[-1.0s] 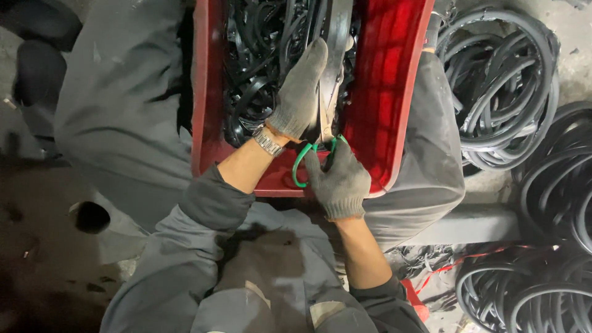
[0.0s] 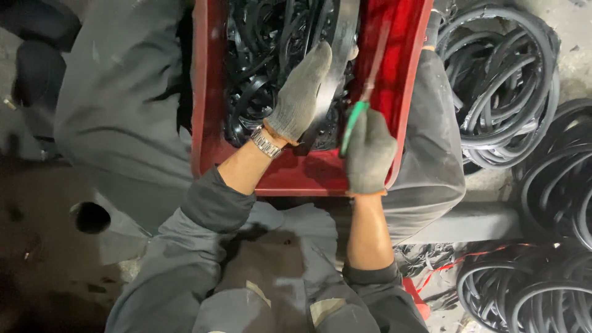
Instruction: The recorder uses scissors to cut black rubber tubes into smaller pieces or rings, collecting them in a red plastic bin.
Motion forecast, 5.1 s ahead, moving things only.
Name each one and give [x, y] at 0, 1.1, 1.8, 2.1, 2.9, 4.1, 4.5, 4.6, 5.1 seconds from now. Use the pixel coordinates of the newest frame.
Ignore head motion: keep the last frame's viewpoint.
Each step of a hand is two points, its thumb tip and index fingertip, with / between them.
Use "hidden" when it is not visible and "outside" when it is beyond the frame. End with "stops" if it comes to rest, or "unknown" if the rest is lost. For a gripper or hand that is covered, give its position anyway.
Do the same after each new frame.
green-handled scissors: [364, 97] [411, 163] [444, 222] [419, 226] [344, 140] [342, 38] outside outside hidden
black rubber ring: [339, 60] [326, 75] [343, 103] [332, 93] [310, 51] hidden outside outside outside
left hand: [320, 46]/[349, 43] [324, 54]/[350, 61] [357, 112]/[348, 84] [340, 4]/[343, 47] [315, 8]/outside unknown
right hand: [357, 114]/[354, 118] [378, 141]/[370, 136] [381, 139]/[362, 144] [371, 147]/[355, 150] [325, 68]/[337, 58] [327, 44]/[337, 59] [324, 36]/[337, 36] [330, 31]/[337, 30] outside

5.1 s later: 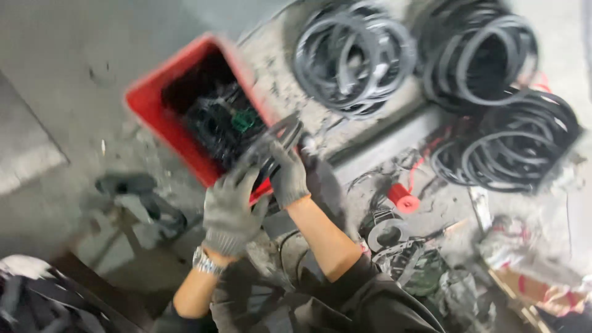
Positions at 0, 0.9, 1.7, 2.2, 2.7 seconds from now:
black rubber ring: [268, 153] [379, 237] outside outside hidden
left hand: [265, 194]/[256, 166] [347, 274]/[337, 252] [423, 303]/[431, 298] outside outside
right hand: [278, 143]/[277, 135] [398, 229]/[405, 211] outside/[380, 310] outside outside

